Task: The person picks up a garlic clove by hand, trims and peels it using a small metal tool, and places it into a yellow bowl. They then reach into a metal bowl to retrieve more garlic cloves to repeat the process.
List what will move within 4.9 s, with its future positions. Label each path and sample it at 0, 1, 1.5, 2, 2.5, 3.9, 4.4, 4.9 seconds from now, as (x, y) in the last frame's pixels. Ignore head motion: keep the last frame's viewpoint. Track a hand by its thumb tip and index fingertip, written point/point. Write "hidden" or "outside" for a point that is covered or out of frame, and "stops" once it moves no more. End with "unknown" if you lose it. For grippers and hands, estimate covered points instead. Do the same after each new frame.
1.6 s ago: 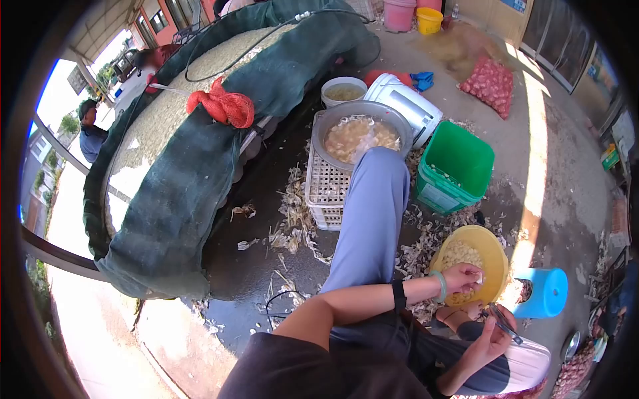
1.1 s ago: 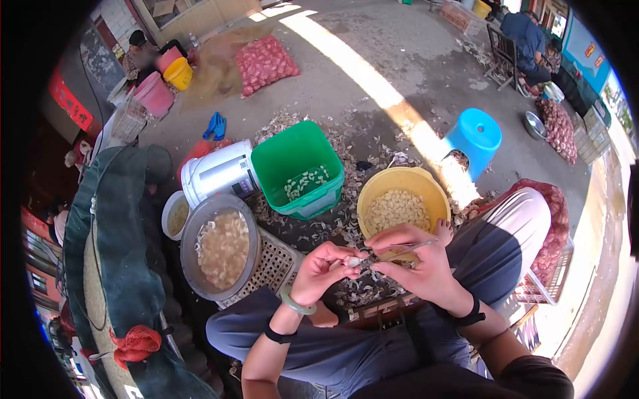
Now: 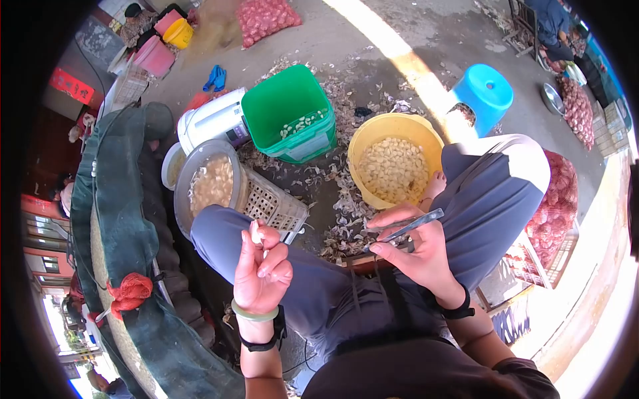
small metal peeling tool: (411, 225) (351, 169) (313, 168) (318, 166) (313, 179) (320, 179) (330, 168) (332, 165)
garlic clove: (256, 232) (295, 166) (297, 182) (296, 179) (304, 181) (308, 184) (311, 187) (306, 178)
left hand: (243, 232)/(258, 221) (291, 169)/(302, 160) (297, 191)/(300, 177) (297, 183)/(301, 171) (297, 178)/(310, 173) (302, 185)/(310, 176) (307, 188)/(314, 178) (304, 181)/(305, 175)
right hand: (375, 246)/(378, 225) (321, 190)/(326, 168) (300, 176)/(298, 163) (303, 176)/(304, 160) (305, 186)/(302, 171) (310, 186)/(309, 172) (316, 180)/(316, 171) (314, 176)/(317, 165)

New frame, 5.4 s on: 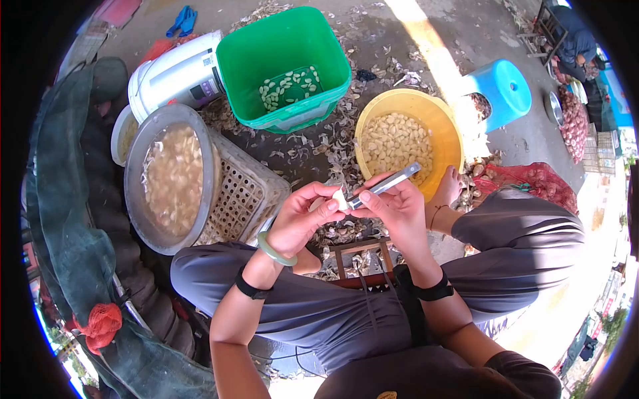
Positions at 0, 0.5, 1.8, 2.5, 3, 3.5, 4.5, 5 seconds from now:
small metal peeling tool: (384, 185) (387, 187) (419, 187) (382, 213) (394, 207) (415, 186) (429, 184) (397, 209)
garlic clove: (339, 199) (341, 200) (345, 206) (342, 202) (338, 200) (344, 204) (340, 216) (336, 201)
left hand: (333, 203)/(341, 189) (336, 202)/(343, 193) (344, 213)/(357, 193) (341, 209)/(347, 184) (329, 197)/(346, 176) (341, 209)/(353, 193) (333, 225)/(341, 205) (324, 209)/(327, 192)
right hand: (365, 195)/(365, 185) (360, 199)/(363, 182) (386, 188)/(394, 175) (357, 217)/(363, 202) (362, 209)/(370, 193) (383, 186)/(394, 177) (393, 189)/(402, 175) (360, 217)/(371, 200)

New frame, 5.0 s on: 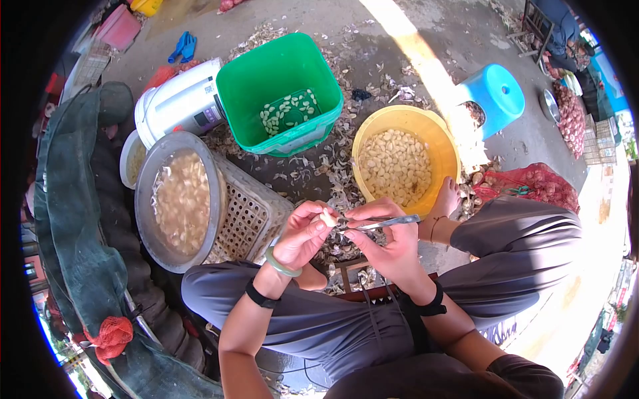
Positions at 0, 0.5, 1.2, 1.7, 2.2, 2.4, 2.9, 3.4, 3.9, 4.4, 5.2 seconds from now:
small metal peeling tool: (382, 222) (379, 227) (411, 207) (348, 258) (361, 238) (370, 221) (393, 226) (385, 246) (377, 248) (375, 239) (401, 207)
garlic clove: (329, 218) (330, 219) (336, 214) (387, 176) hidden hidden hidden hidden hidden hidden hidden
garlic clove: hidden hidden hidden (357, 202) (341, 220) (334, 200) (334, 212) (337, 218) (339, 227) (340, 224) (345, 223)
left hand: (318, 227)/(320, 211) (319, 224)/(323, 205) (328, 221)/(332, 203) (374, 208)/(373, 168) (337, 213)/(337, 204) (326, 204)/(329, 185) (329, 221)/(338, 199) (329, 227)/(335, 204) (329, 224)/(342, 214) (328, 223)/(337, 212) (342, 230)/(345, 210)
right hand: (349, 232)/(357, 216) (348, 232)/(355, 220) (379, 212)/(389, 200) (362, 266)/(360, 258) (369, 248)/(367, 234) (372, 240)/(373, 225) (359, 228)/(369, 213) (355, 246)/(367, 234) (351, 247)/(357, 239) (352, 241)/(358, 233) (373, 219)/(378, 202)

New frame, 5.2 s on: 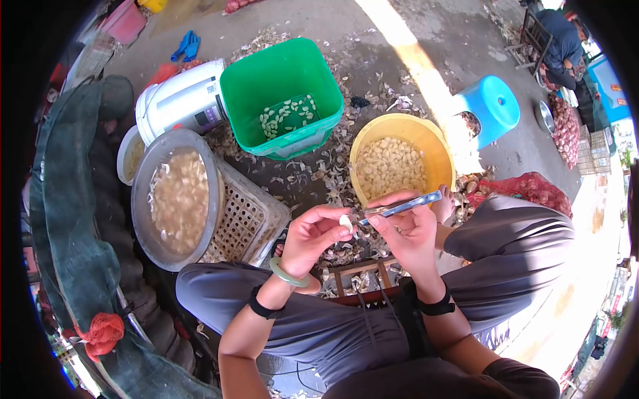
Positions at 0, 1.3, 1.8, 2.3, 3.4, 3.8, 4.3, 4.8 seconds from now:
small metal peeling tool: (401, 207) (388, 215) (390, 206) (390, 212) (388, 206) (401, 196) (390, 210) (389, 221)
left hand: (342, 230)/(346, 211) (334, 224)/(335, 213) (334, 227)/(336, 213) (336, 227)/(343, 211) (350, 236)/(350, 222) (352, 240)/(352, 226) (351, 239)/(348, 224) (348, 237)/(343, 224)
right hand: (374, 219)/(379, 202) (360, 225)/(368, 208) (366, 217)/(371, 206) (363, 226)/(369, 208) (365, 219)/(369, 206) (380, 204)/(384, 195) (364, 220)/(369, 207) (361, 231)/(369, 216)

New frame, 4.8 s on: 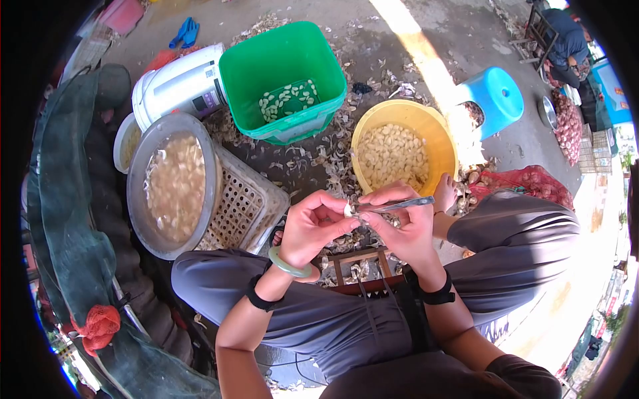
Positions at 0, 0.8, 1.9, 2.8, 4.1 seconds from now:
small metal peeling tool: (395, 205) (398, 193) (380, 216) (406, 205) (387, 219)
garlic clove: (348, 210) (355, 212) (343, 201) (335, 199) (341, 210)
left hand: (352, 222)/(346, 209) (353, 222)/(356, 203) (332, 200)/(339, 186) (331, 200)/(334, 185) (332, 204)/(341, 199)
right hand: (366, 216)/(375, 200) (374, 205)/(381, 190) (361, 242)/(363, 230) (372, 213)/(381, 193) (362, 224)/(372, 207)

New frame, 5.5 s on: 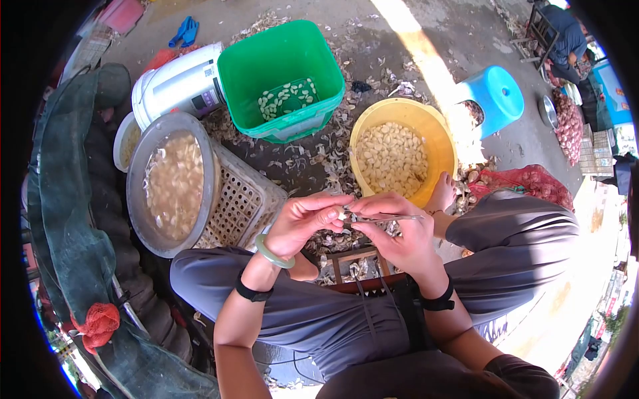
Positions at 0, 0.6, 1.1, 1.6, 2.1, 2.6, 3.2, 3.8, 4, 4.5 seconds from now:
small metal peeling tool: (387, 218) (398, 207) (417, 187) (340, 275) (346, 274) (353, 274) (346, 257) (347, 260) stops
garlic clove: (342, 213) (343, 214) (349, 224) (413, 183) hidden hidden hidden hidden hidden hidden
left hand: (335, 212)/(348, 196) (340, 220)/(344, 204) (346, 232)/(356, 221) (398, 227)/(404, 179) (344, 197)/(348, 183) (336, 188)/(338, 174) (177, 169)/(171, 163) (202, 160)/(198, 160) (201, 159)/(204, 163) (200, 154)/(204, 158)
right hand: (358, 226)/(368, 210) (367, 215)/(374, 202) (388, 191)/(397, 178) (352, 273)/(355, 251) (437, 185)/(438, 182) (352, 297)/(359, 276) (341, 279)/(340, 247) (343, 287)/(353, 269) (343, 285)/(352, 269) (346, 286)/(348, 254)

